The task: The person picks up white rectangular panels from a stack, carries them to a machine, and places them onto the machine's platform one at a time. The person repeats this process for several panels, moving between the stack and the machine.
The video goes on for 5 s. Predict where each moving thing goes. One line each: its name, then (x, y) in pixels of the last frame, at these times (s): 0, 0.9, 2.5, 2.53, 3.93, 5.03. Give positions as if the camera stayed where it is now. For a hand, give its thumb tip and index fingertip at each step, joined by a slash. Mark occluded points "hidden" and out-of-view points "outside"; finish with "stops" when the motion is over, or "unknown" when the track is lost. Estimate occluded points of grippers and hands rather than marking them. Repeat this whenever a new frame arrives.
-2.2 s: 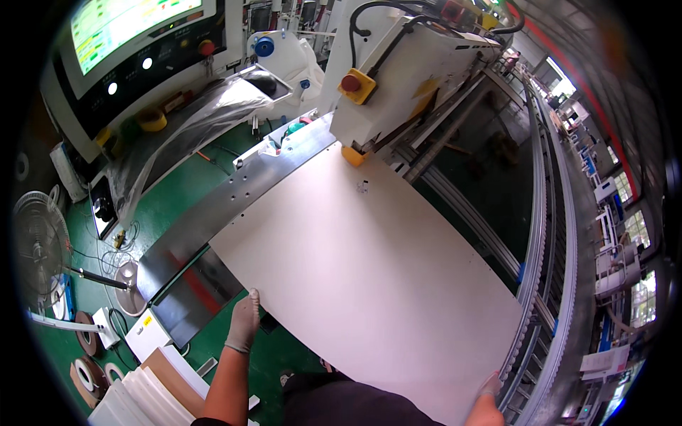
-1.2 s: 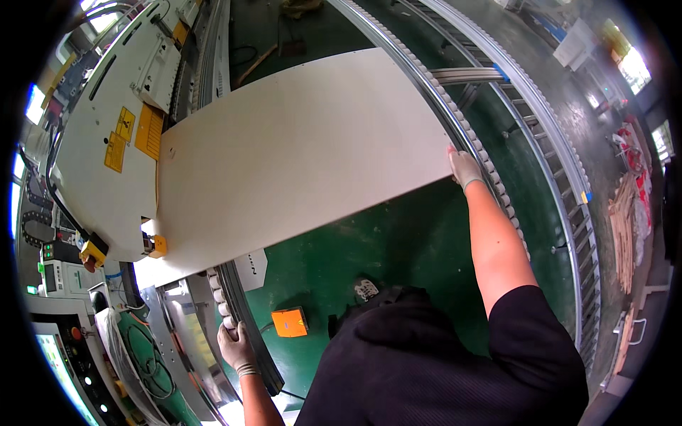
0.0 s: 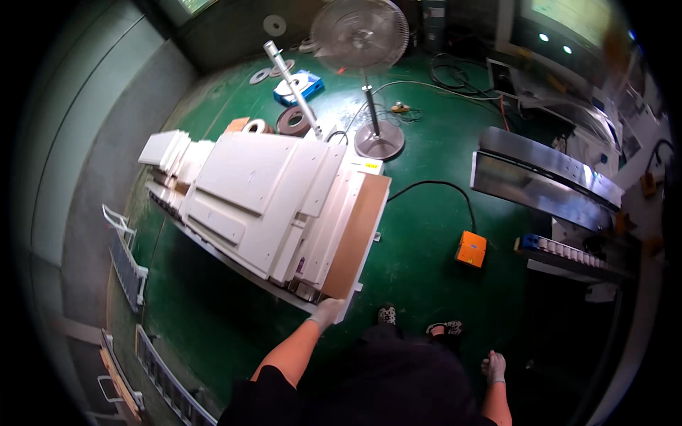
small narrow white panel: (216, 222) (222, 218) (595, 295) (598, 294) (591, 212) (604, 246)
left hand: (344, 296)/(344, 303) (280, 242)/(262, 230) (506, 305)/(537, 271) (510, 305)/(540, 271) (562, 268)/(575, 252) (584, 247)/(580, 258)
right hand: (493, 350)/(491, 356) (471, 355)/(472, 360) (581, 336)/(571, 313) (583, 336)/(574, 313) (565, 297)/(556, 302) (587, 313)/(579, 327)

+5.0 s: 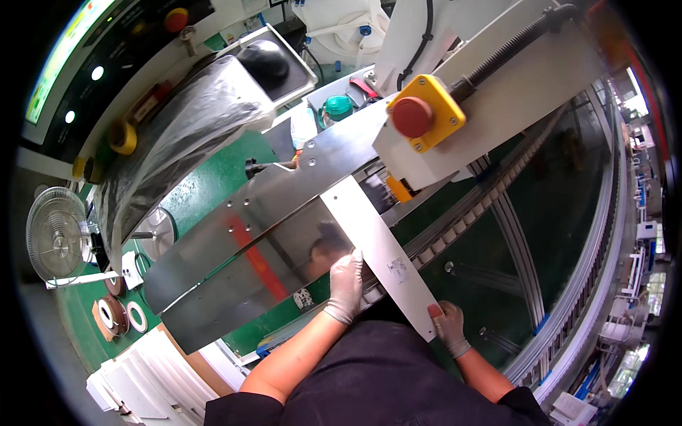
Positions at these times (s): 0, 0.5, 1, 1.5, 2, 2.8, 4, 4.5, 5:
small narrow white panel: (380, 256) (456, 223) (495, 195) (533, 170) hidden hidden hidden hidden hidden
left hand: (357, 253)/(365, 264) (417, 204)/(426, 209) (453, 222)/(451, 209) (340, 295)/(336, 287) (267, 334)/(267, 326) (128, 265)/(109, 255) (181, 396)/(179, 401) (177, 401)/(183, 399) (174, 405)/(181, 407)
right hand: (428, 307)/(434, 312) (477, 262)/(477, 267) (513, 227)/(519, 224) (395, 267)/(399, 261) (373, 260)/(386, 256) (291, 314)/(309, 312) (308, 299)/(321, 299) (198, 320)/(194, 311) (123, 247)/(121, 220)

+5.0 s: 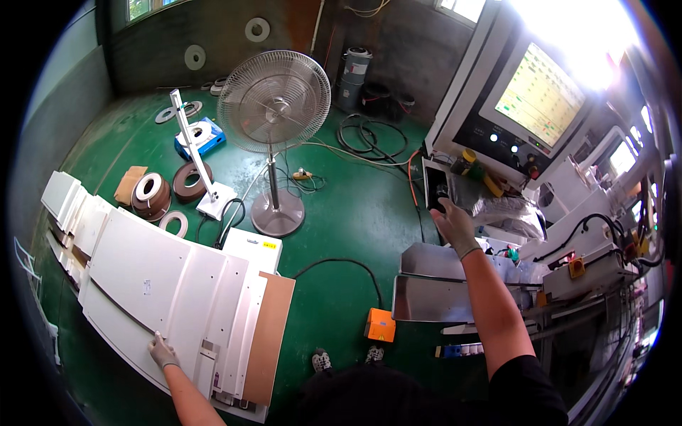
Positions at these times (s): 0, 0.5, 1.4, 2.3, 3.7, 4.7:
medium white rectangular panel: (139, 272) (142, 267) (158, 293) (224, 345) (501, 353) (546, 328)
left hand: (155, 331)/(160, 339) (170, 318)/(174, 327) (192, 360)/(204, 365) (240, 380)/(250, 370) (421, 334)/(420, 334) (392, 313)/(407, 291)
right hand: (434, 212)/(442, 200) (417, 285)/(418, 275) (418, 283)/(418, 277) (299, 344)/(297, 345) (442, 425)/(436, 423) (508, 402)/(499, 401)

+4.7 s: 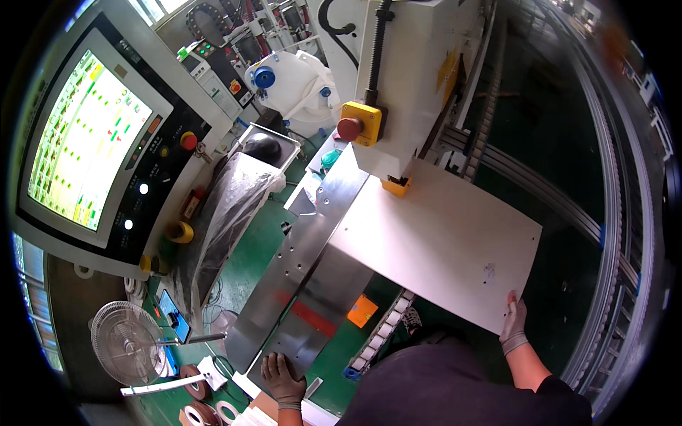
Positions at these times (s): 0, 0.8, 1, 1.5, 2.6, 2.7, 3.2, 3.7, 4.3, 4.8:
medium white rectangular panel: (437, 240) (479, 184) stops
left hand: (298, 373)/(280, 356) (299, 368)/(280, 358) (321, 380)/(299, 368) outside outside outside outside outside outside (341, 424)/(353, 412)
right hand: (514, 291)/(507, 288) (513, 225)/(504, 233) (420, 308)/(421, 312) (448, 348)/(452, 345) outside/(292, 425) outside (325, 421)/(337, 409) (369, 417)/(377, 400) (479, 346)/(480, 344) (486, 359)/(463, 360)

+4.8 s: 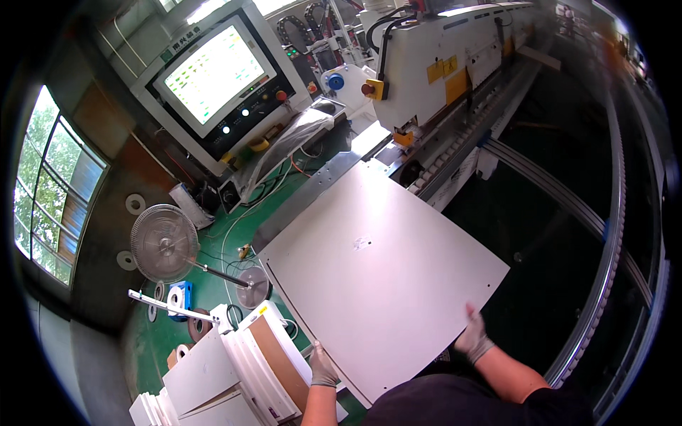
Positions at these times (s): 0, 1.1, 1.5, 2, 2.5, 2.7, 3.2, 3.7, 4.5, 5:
large square grooved white panel: (375, 272) (430, 209) (471, 178) (464, 162) (470, 166) stops
long grooved white panel: (229, 413) (229, 413) (229, 413) (229, 413) (229, 413) (229, 413) (236, 417) (250, 417) (313, 384) (361, 332)
left hand: (316, 341)/(332, 334) (360, 306)/(375, 305) (397, 268)/(409, 267) (408, 372)/(403, 371) (342, 396)/(353, 392) (312, 403)/(322, 398) (272, 425)/(277, 424) (302, 418)/(299, 419) (290, 416)/(294, 405) (329, 353)/(334, 344)
right hand: (467, 301)/(445, 301) (470, 310)/(460, 317) (508, 257)/(490, 260) (518, 234)/(503, 239) (488, 225)/(478, 232) (412, 280)/(406, 295) (369, 358)/(374, 360) (348, 386)/(351, 379) (396, 321)/(398, 324) (525, 335)/(516, 336)

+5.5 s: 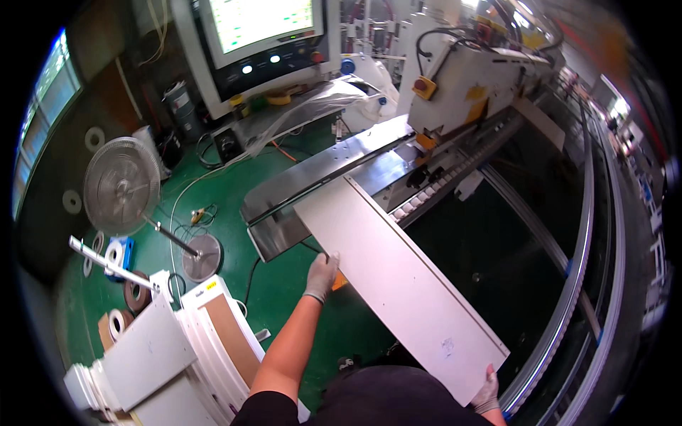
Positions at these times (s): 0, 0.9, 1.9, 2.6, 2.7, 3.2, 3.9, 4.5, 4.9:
long grooved white panel: (400, 282) (449, 184) (487, 180) (506, 163) (506, 163) hidden hidden hidden hidden
long white panel with drilled holes: (147, 355) (147, 355) (147, 355) (147, 355) (147, 355) (147, 355) (163, 365) (206, 362) (256, 300)
left hand: (336, 252)/(331, 264) (379, 213)/(379, 228) (426, 176)/(429, 187) (383, 238)/(366, 230) (367, 246)/(349, 241) (226, 365)/(234, 359) (245, 373)/(245, 370) (249, 381)/(252, 369) (253, 364)/(253, 352)
right hand: (492, 362)/(472, 357) (529, 296)/(512, 301) (549, 272)/(538, 276) (456, 254)/(450, 257) (455, 251)/(451, 250) (434, 273)/(433, 271) (344, 290)/(343, 287) (290, 306)/(289, 310) (391, 223)/(391, 232)

